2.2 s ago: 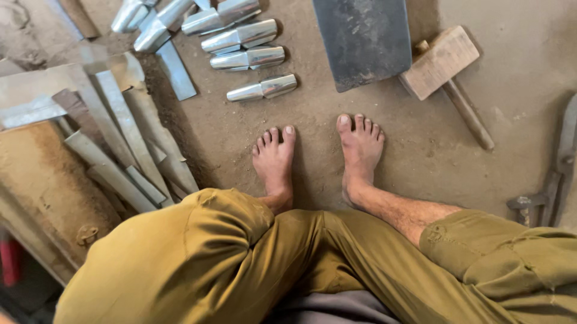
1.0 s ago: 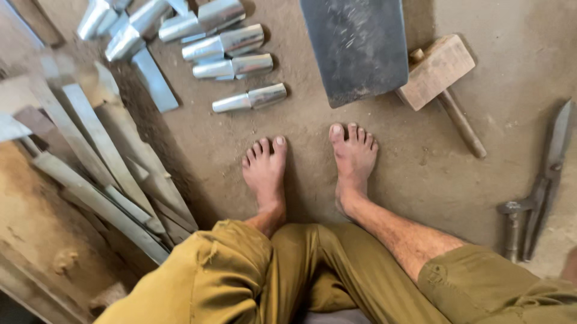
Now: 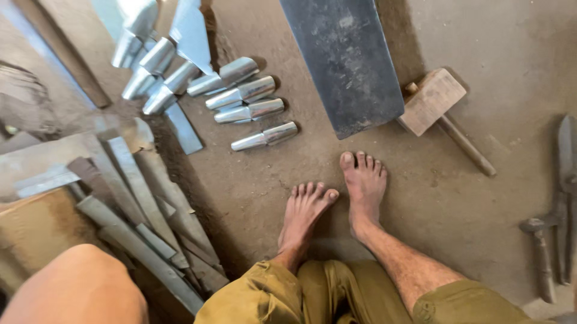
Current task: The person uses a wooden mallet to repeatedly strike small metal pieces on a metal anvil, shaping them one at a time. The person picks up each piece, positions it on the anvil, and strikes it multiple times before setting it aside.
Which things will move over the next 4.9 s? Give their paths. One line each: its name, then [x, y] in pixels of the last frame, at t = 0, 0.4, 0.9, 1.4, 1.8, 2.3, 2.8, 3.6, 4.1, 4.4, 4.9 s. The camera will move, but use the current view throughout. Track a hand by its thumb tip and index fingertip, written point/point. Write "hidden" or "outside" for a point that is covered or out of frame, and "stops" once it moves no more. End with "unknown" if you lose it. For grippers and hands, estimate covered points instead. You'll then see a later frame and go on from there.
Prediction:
wooden mallet: [435, 106] [435, 106] [435, 110] outside [424, 64] [363, 23] [430, 32] [377, 56] [373, 61] [371, 58] [360, 64]
shiny folded metal piece: [264, 138] [264, 138] [270, 135] [276, 75] [340, 31] [327, 39] [323, 56] [318, 70] [315, 70] [315, 67] [309, 68]
left hand: [320, 204]/[331, 192] [322, 201]/[331, 189] [273, 149]/[267, 120] [283, 99]/[263, 66] [342, 59]/[335, 5] [318, 41]/[321, 42] [324, 77]/[306, 57] [296, 75]/[301, 70] [295, 75]/[298, 71] [296, 72]/[294, 69] [298, 67]/[294, 68]
right hand: [351, 168]/[350, 161] [349, 171]/[351, 167] [446, 144]/[469, 137] [497, 106]/[469, 115] [430, 142]/[431, 144] [398, 109]/[409, 102] [429, 124]/[427, 122] [409, 122]/[425, 121] [403, 120]/[421, 117] [420, 121]/[431, 123] [403, 123]/[420, 125]

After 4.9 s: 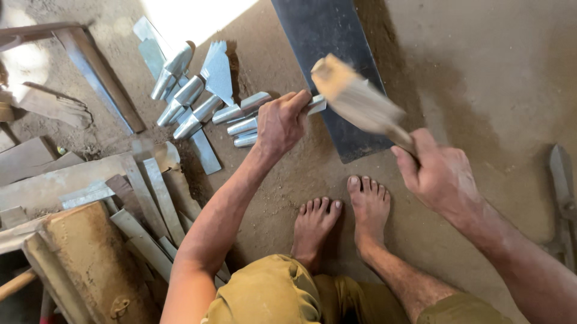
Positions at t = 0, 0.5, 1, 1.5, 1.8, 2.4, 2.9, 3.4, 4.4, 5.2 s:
wooden mallet: [362, 101] [372, 95] [401, 119] [435, 83] [389, 114] [375, 107] [411, 100] [367, 104] [389, 120] [377, 103]
shiny folded metal piece: [318, 103] [320, 101] [326, 111] [326, 112] [324, 113] [327, 111] [329, 116] stops
left hand: [308, 103]/[305, 103] [304, 101]/[300, 106] [313, 115]/[309, 134] [313, 113]/[306, 132] [311, 115]/[305, 134] [315, 110]/[309, 129] [316, 118]/[303, 128] [310, 118]/[300, 123] [317, 120]/[309, 140] [313, 119]/[304, 123]
right hand: [400, 151]/[416, 153] [412, 150]/[425, 153] [410, 162]/[424, 157] [422, 150]/[432, 157] [405, 158]/[421, 156] [405, 151]/[416, 155] [431, 181]/[452, 180] [401, 162]/[414, 150] [414, 172]/[427, 164] [418, 169]/[432, 170]

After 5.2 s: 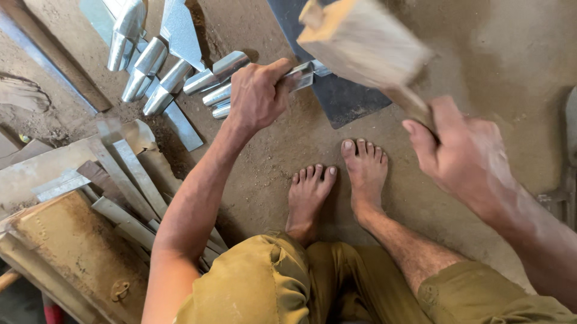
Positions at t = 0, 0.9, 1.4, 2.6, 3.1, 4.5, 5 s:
wooden mallet: [368, 50] [442, 31] [435, 32] [381, 69] [440, 44] [419, 33] [355, 96]
shiny folded metal piece: [309, 72] [325, 70] [309, 75] [306, 72] [313, 75] [312, 88] [313, 84]
left hand: [296, 75]/[286, 82] [312, 99]/[300, 107] [305, 89]/[299, 70] [289, 85]/[295, 70] [307, 89]/[300, 72] [304, 97]/[301, 92] [306, 98]/[303, 94]
right hand: [416, 126]/[432, 125] [447, 124]/[463, 131] [452, 134]/[460, 135] [404, 120]/[424, 119] [436, 130]/[448, 140] [421, 117]/[436, 122] [406, 162]/[430, 146]

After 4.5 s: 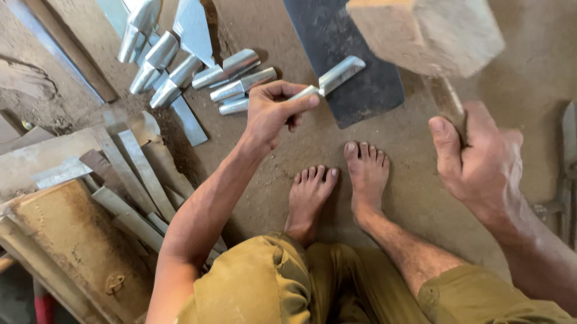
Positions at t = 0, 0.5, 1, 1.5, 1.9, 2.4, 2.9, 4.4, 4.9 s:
wooden mallet: [428, 40] [366, 97] [404, 67] [422, 83] [441, 74] [362, 79] [415, 86] [407, 54] [464, 45]
shiny folded metal piece: [321, 89] [323, 85] [326, 81] [324, 83] [323, 80] [315, 94] [281, 138] [288, 136] [288, 136]
shiny folded metal piece: [235, 107] [235, 107] [235, 107] [235, 107] [235, 107] [235, 107] [235, 107] [335, 63] [336, 80]
left hand: [313, 97]/[309, 92] [314, 98]/[312, 94] [318, 90]/[316, 78] [317, 94]/[313, 78] [319, 92]/[314, 81] [315, 104]/[313, 91] [281, 133]/[266, 117] [323, 77]/[320, 70] [312, 85]/[310, 82]
right hand: [427, 122]/[441, 128] [414, 163]/[437, 148] [414, 134]/[437, 138] [437, 156]/[452, 153] [441, 152]/[459, 150] [414, 148]/[435, 145] [415, 171]/[412, 176] [420, 127]/[433, 122] [460, 146]/[466, 117]

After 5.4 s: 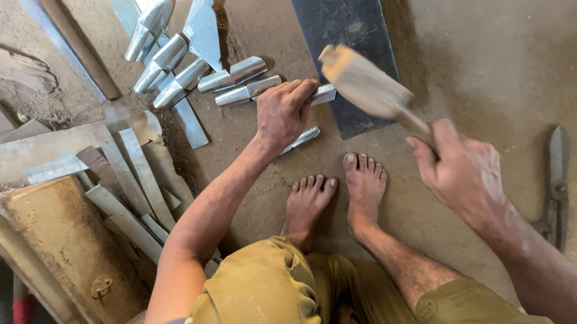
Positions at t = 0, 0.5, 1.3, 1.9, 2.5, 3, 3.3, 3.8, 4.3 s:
wooden mallet: [370, 86] [395, 79] [408, 78] [389, 89] [389, 88] [377, 92] [381, 84] [376, 60] [412, 57]
left hand: [301, 98]/[313, 84] [300, 91]/[306, 86] [300, 93]/[298, 93] [308, 106]/[305, 123] [317, 100]/[314, 116] [314, 102]/[308, 121] [317, 104]/[310, 124] [311, 93]/[296, 101] [306, 92]/[290, 103]
right hand: [418, 145]/[436, 147] [428, 141]/[446, 140] [422, 145]/[434, 138] [416, 149]/[434, 153] [414, 146]/[430, 139] [411, 153]/[430, 155] [412, 149]/[432, 153] [410, 147]/[429, 138] [437, 143]/[448, 144]

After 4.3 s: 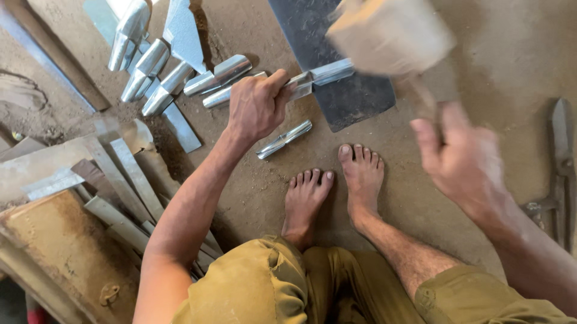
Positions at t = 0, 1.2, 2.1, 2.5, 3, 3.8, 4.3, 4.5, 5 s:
wooden mallet: [395, 38] [444, 44] [418, 74] [355, 85] [390, 69] [407, 80] [406, 82] [361, 99] [421, 61]
shiny folded metal piece: [311, 80] [336, 90] [311, 87] [308, 86] [305, 87] [316, 96] [316, 102] [315, 97] [311, 84]
left hand: [292, 84]/[277, 97] [303, 86]/[332, 68] [289, 99]/[292, 91] [298, 99]/[300, 87] [289, 98]/[289, 93] [303, 112]/[298, 107] [306, 115]/[298, 104] [298, 110]/[299, 101] [290, 96]/[292, 87]
right hand: [427, 125]/[440, 124] [441, 134]/[440, 141] [419, 132]/[433, 134] [409, 138]/[424, 137] [417, 133]/[431, 131] [418, 136]/[438, 136] [430, 159]/[440, 150] [404, 160]/[425, 151] [423, 130]/[433, 129]

